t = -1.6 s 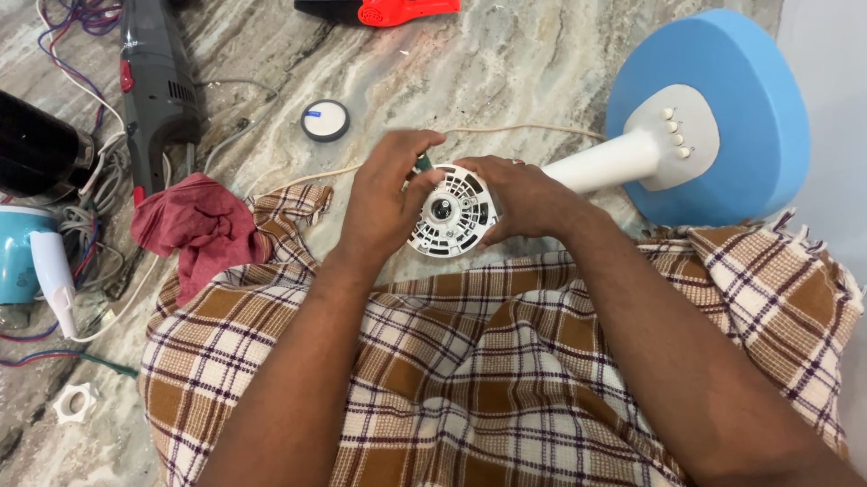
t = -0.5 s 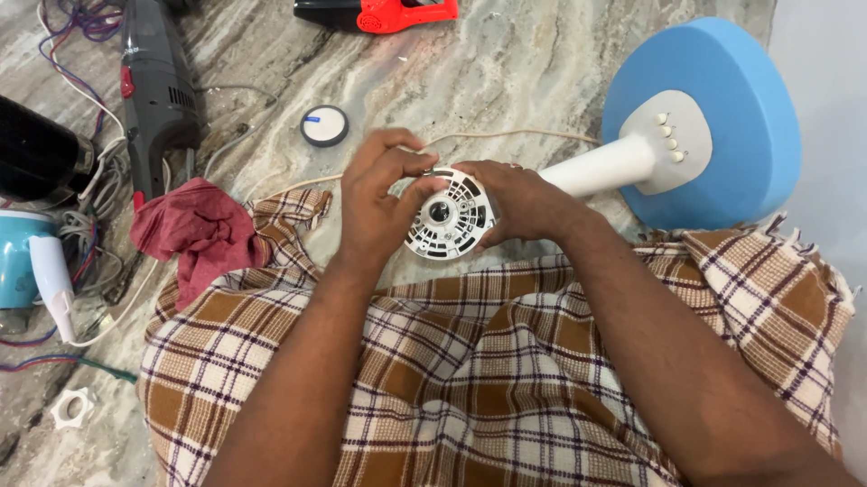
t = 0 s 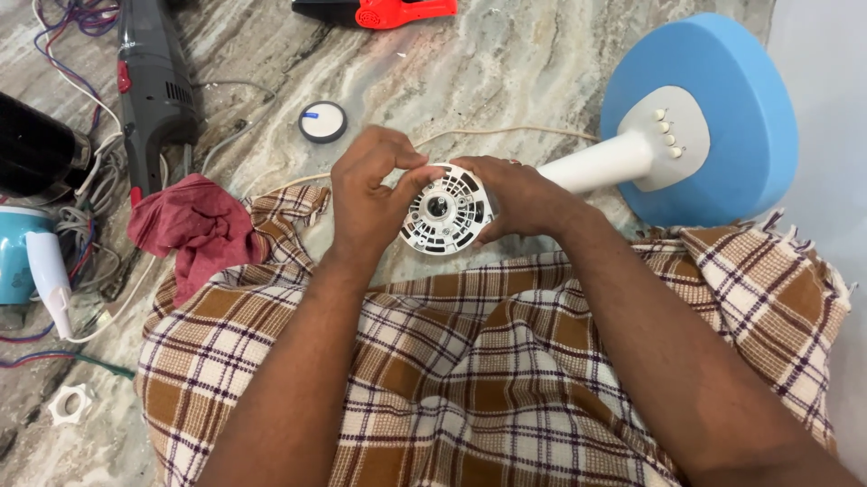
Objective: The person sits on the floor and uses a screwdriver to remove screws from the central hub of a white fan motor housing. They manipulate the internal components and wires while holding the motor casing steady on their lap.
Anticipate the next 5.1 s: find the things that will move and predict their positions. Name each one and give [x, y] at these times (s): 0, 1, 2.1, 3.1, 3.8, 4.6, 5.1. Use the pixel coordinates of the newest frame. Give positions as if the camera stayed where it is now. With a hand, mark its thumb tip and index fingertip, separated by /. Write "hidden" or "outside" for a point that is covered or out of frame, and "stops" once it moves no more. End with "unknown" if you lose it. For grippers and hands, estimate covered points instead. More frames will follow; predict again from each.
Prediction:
left hand: [440, 175]/[418, 164] [437, 165]/[427, 144] [418, 157]/[423, 145] [416, 161]/[421, 141] [428, 170]/[422, 153] [426, 158]/[423, 143] [429, 161]/[421, 145]

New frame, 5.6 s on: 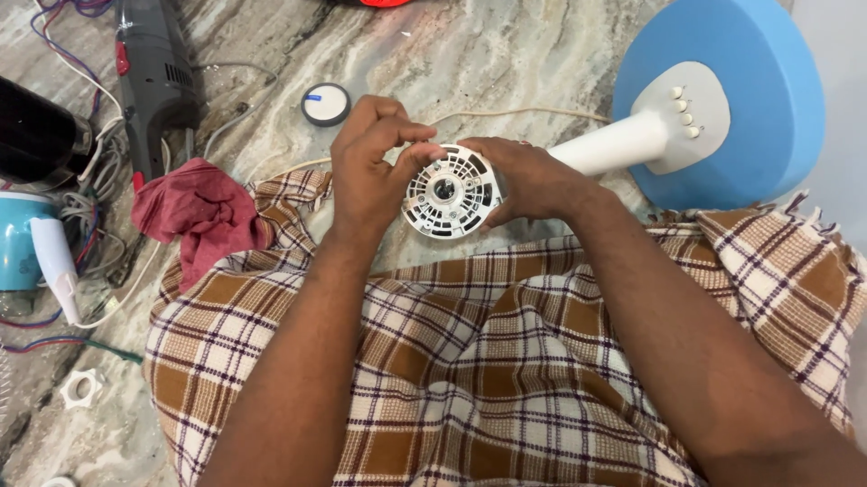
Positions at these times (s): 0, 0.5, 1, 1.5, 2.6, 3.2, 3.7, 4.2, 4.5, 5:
green screwdriver: [428, 146] [435, 153] [431, 146] [427, 152] [439, 152] [430, 171] [426, 186] [435, 167] [438, 171] [442, 160]
table fan with white motor housing and blue base: [450, 192] [452, 193] [451, 194] [449, 194] [452, 205] [453, 208] stops
left hand: [443, 148]/[431, 131] [439, 144]/[435, 122] [427, 135]/[436, 115] [426, 133]/[429, 117] [447, 163]/[448, 132] [454, 187]/[452, 148] [435, 197]/[452, 184] [448, 175]/[457, 154] [449, 174]/[464, 159] [453, 167]/[453, 149]
right hand: [488, 233]/[458, 149] [489, 234]/[457, 149] [488, 234]/[457, 149] [487, 235]/[456, 148] [484, 249]/[468, 165] [488, 246]/[472, 165] [493, 250]/[475, 168] [486, 248]/[483, 174] stops

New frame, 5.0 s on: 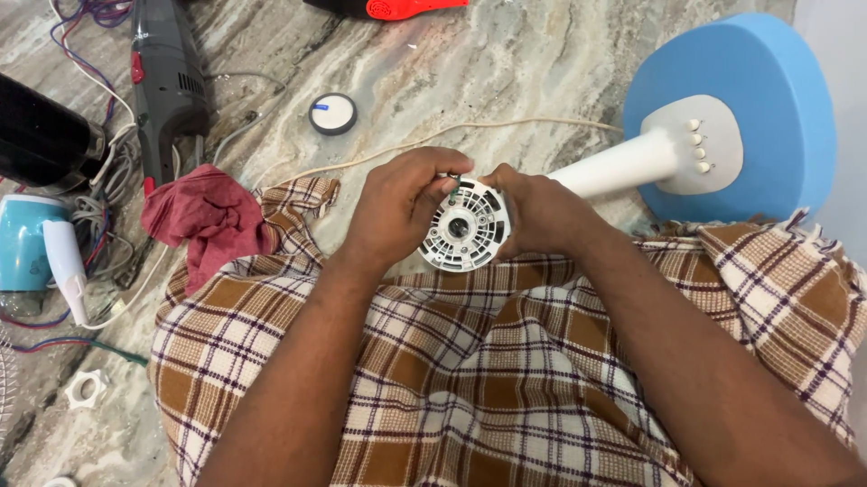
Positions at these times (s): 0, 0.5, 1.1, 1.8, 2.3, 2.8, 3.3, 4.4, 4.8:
green screwdriver: [452, 179] [448, 189] [443, 200] [444, 196] [460, 200] [455, 193] [454, 200] [453, 190] [454, 191]
left hand: [464, 185]/[464, 168] [463, 194]/[467, 173] [474, 207]/[469, 184] [469, 204]/[470, 184] [478, 206]/[491, 185] [475, 204]/[480, 178] [483, 208]/[485, 186] [480, 202]/[473, 179] [461, 177]/[476, 164]

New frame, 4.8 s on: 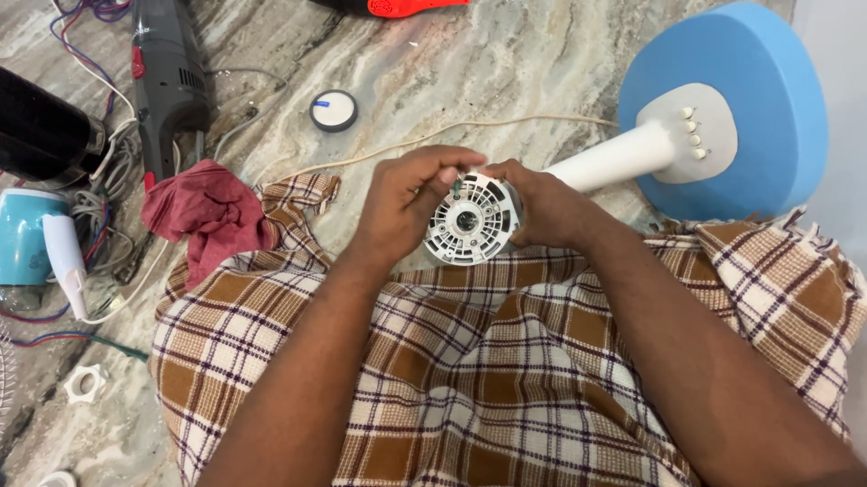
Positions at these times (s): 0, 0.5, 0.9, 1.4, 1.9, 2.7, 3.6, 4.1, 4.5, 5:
green screwdriver: [455, 187] [458, 180] [464, 183] [465, 176] [457, 186] [460, 179] [461, 187] [457, 181] [452, 169] [454, 165]
left hand: [462, 172]/[476, 160] [478, 168]/[473, 155] [492, 180]/[474, 170] [485, 188]/[486, 155] [477, 201]/[483, 168] [469, 186]/[478, 172] [485, 198]/[473, 180] [475, 188]/[476, 175] [459, 167]/[466, 159] [474, 170]/[481, 155]

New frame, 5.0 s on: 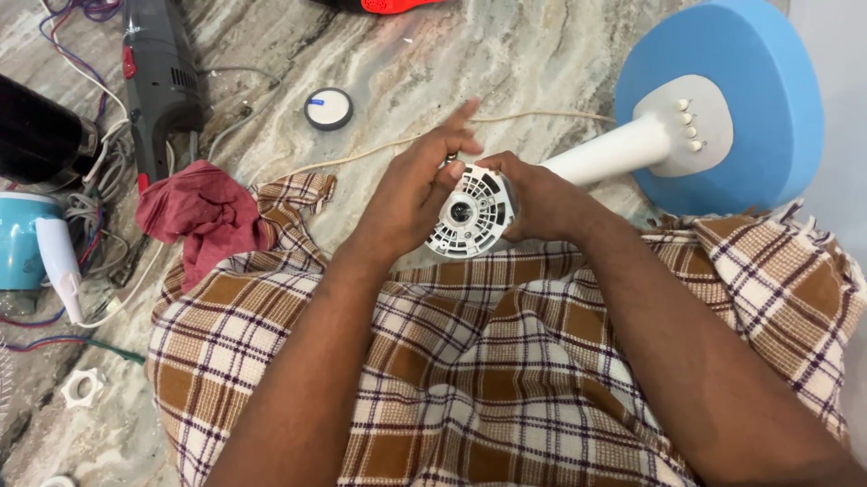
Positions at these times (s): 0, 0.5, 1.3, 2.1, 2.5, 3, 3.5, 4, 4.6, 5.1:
green screwdriver: [448, 161] [452, 170] [460, 185] [455, 156] [455, 156] [443, 143] [452, 141] [452, 136] [448, 119] [451, 127]
table fan with white motor housing and blue base: [467, 212] [466, 213] [465, 217] [459, 210] [459, 210] [459, 210] [459, 210] [459, 210] [453, 191] [456, 203]
left hand: [470, 165]/[476, 150] [472, 167]/[480, 146] [476, 193]/[494, 162] [467, 155]/[475, 143] [463, 151]/[474, 134] [446, 121]/[458, 110] [459, 120]/[463, 105] [453, 125]/[459, 98] [430, 187]/[424, 176] [450, 141]/[433, 114]
right hand: [501, 241]/[484, 170] [495, 253]/[469, 157] [471, 262]/[455, 169] [452, 166]/[447, 169] [454, 168]/[449, 164] [449, 163]/[444, 154] [449, 156]/[450, 157] [451, 149]/[446, 147] [448, 144]/[439, 145] [451, 153]/[445, 144]

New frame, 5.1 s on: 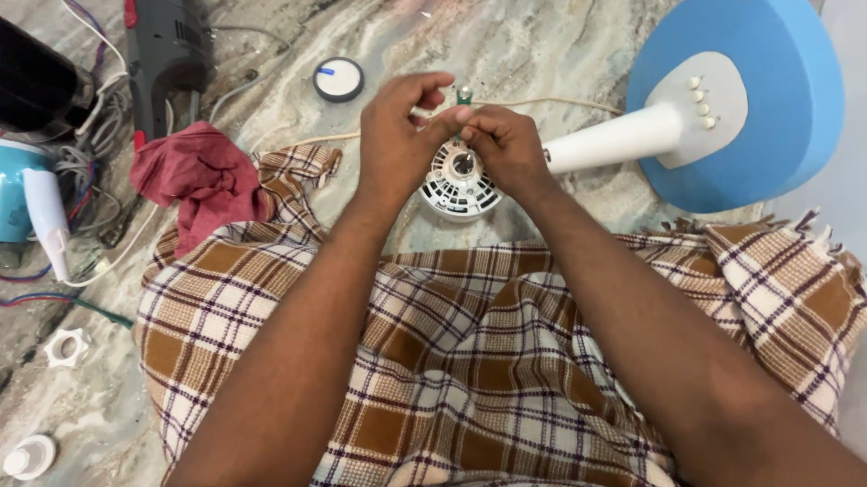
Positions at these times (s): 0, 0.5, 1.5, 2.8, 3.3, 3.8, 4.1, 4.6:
green screwdriver: [463, 103] [458, 123] [468, 115] [470, 120] [465, 115] [473, 115] [471, 108] [467, 108]
left hand: [461, 116]/[446, 87] [463, 101]/[480, 88] [476, 103]/[482, 87] [488, 119]/[470, 105] [479, 115]/[481, 95] [478, 105]/[492, 100] [483, 100]/[481, 80] [490, 107]/[489, 91]

